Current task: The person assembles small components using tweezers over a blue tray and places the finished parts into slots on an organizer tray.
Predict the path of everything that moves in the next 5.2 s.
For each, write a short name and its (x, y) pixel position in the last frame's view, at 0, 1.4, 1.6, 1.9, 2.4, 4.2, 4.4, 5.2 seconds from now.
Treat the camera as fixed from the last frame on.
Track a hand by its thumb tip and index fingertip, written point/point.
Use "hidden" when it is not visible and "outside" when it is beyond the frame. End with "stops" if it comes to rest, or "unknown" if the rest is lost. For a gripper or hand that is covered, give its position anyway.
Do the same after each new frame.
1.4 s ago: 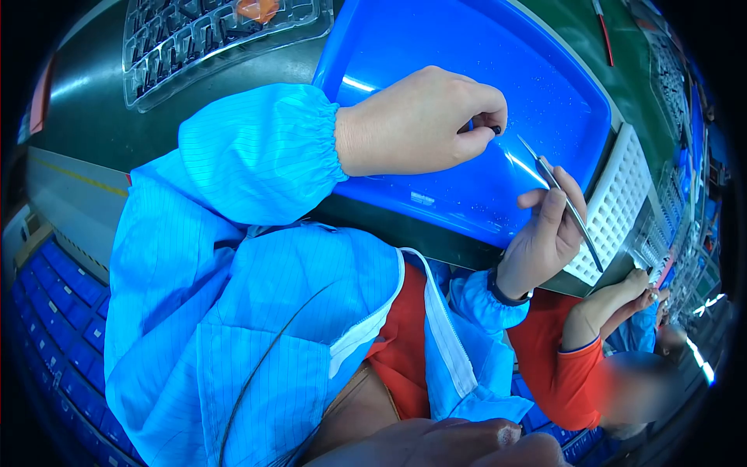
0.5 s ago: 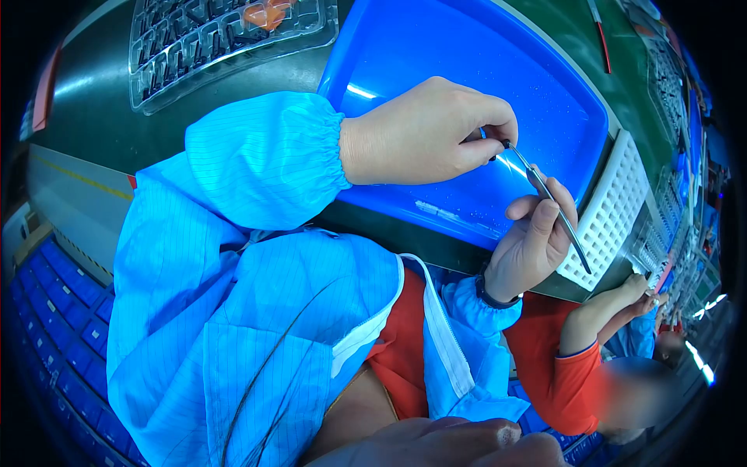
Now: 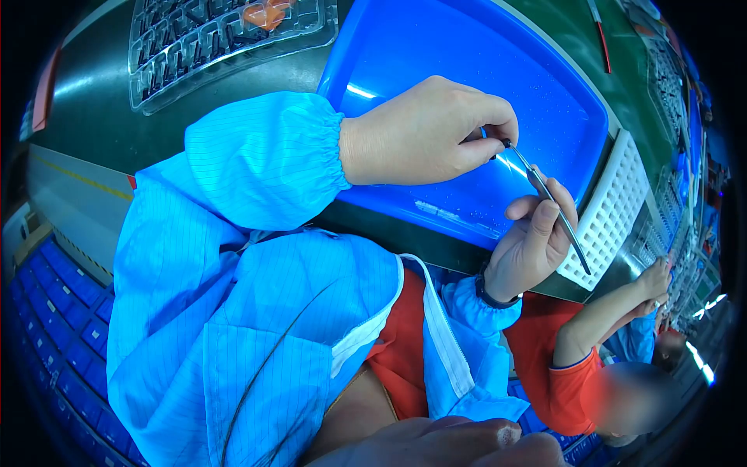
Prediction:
small black earbud part: (503, 141) (498, 137) (498, 137) (498, 138) (497, 137) hidden (494, 139) (486, 134)
right hand: (554, 205)/(551, 178) (540, 184)/(540, 164) unknown

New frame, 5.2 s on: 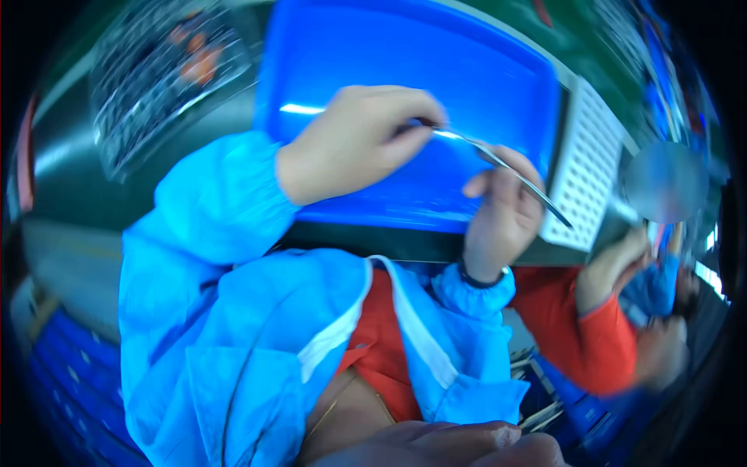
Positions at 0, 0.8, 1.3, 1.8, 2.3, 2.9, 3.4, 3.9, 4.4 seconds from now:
metal tweezers: (516, 175) (554, 240) (563, 235) (559, 235) (555, 230) (559, 227) (557, 216) (532, 193) (522, 187)
small black earbud part: (425, 124) (544, 141) (623, 144) (606, 122) stops
left hand: (423, 133)/(433, 125) (552, 140)/(555, 127) (625, 144)/(624, 134) (608, 124)/(606, 115) (605, 107)/(607, 96) outside (101, 80)/(101, 72) (136, 80)/(138, 71) (170, 60)/(160, 60)
right hand: (509, 174)/(499, 147) (545, 233)/(544, 214) (555, 225)/(556, 210) (549, 225)/(553, 210) (546, 222)/(544, 206) (552, 218)/(549, 201) (550, 207)/(544, 183) (527, 183)/(518, 159) (511, 178)/(506, 155)

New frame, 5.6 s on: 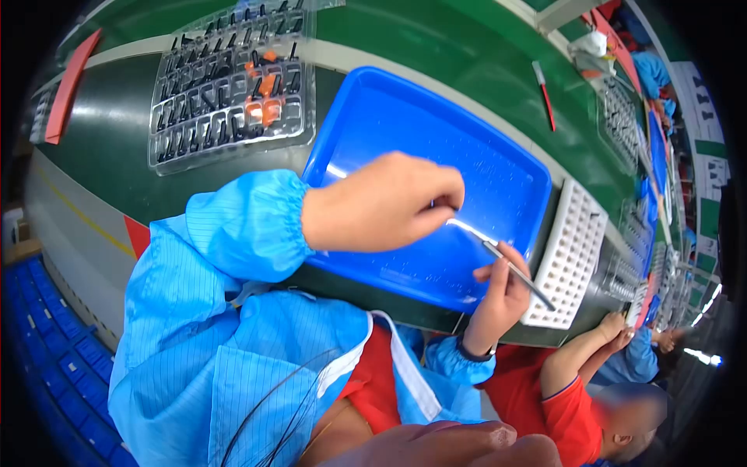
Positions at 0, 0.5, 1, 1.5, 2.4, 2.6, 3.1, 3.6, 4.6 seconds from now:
metal tweezers: (514, 270) (503, 264) (497, 260) (500, 278) (493, 296) (494, 301) (491, 305) (502, 295) (501, 281)
small black earbud part: hidden hidden hidden (441, 207) (460, 250) (450, 250) (447, 247) (449, 244) (455, 238)
left hand: (445, 208)/(448, 199) (428, 210)/(432, 203) (423, 214)/(427, 206) (432, 210)/(435, 205) (450, 252)/(456, 242) (443, 255)/(450, 246) (440, 252)/(447, 243) (442, 248)/(450, 240) (450, 244)/(458, 234)
right hand: (506, 259)/(504, 243) (495, 256)/(494, 241) (486, 251)/(489, 238) (484, 270)/(487, 255) (479, 289)/(480, 275) (477, 291)/(477, 278) (471, 293)/(471, 281) (488, 286)/(490, 272) (496, 278)/(497, 258)

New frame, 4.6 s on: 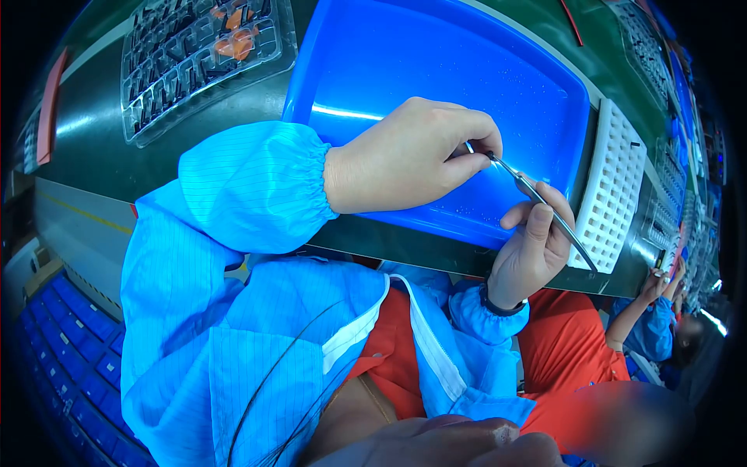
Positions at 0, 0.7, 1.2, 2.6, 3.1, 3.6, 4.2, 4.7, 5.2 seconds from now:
metal tweezers: (551, 212) (552, 211) (551, 211) (540, 248) (535, 250) (534, 249) (535, 249) (532, 251) (528, 248)
right hand: (545, 208)/(543, 183) (551, 210)/(545, 185) (549, 209)/(544, 182) (520, 238)/(517, 220) (513, 239)/(508, 222) (511, 239)/(505, 223) (511, 239)/(509, 222) (510, 239)/(503, 223) (504, 239)/(501, 224)

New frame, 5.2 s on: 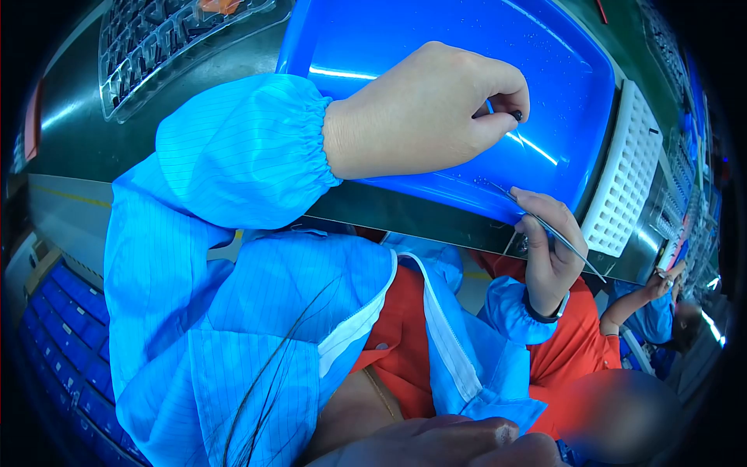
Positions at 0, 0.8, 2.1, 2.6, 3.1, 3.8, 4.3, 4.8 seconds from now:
metal tweezers: (551, 229) (578, 190) (578, 194) (578, 195) (578, 198) (586, 204) (582, 213) (582, 179)
right hand: (525, 216)/(524, 200) (583, 195)/(576, 163) (581, 198)/(573, 161) (580, 200)/(573, 161) (579, 203)/(573, 163) (586, 204)/(582, 171) (572, 201)/(570, 179) (561, 155)/(563, 134)

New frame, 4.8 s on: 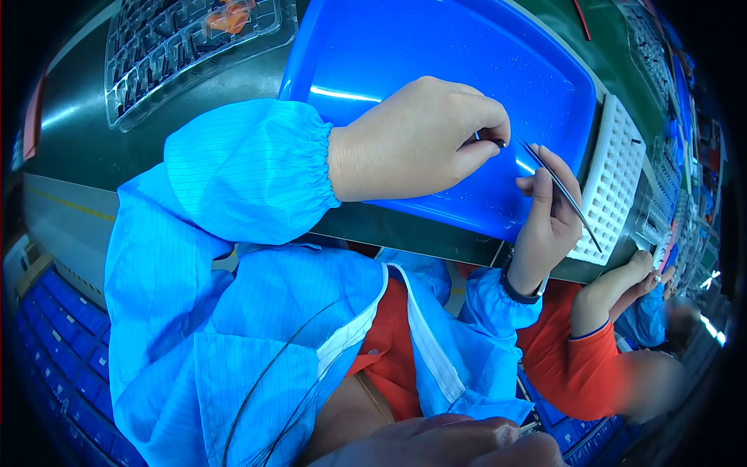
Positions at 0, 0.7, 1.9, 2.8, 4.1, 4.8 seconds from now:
metal tweezers: (563, 191) (562, 185) hidden (622, 252) (567, 219) (565, 195)
right hand: (542, 171)/(544, 151) (540, 164)/(540, 145) (667, 403)/(695, 378) (631, 249)/(603, 197) (543, 195)/(539, 185) (545, 176)/(548, 162)

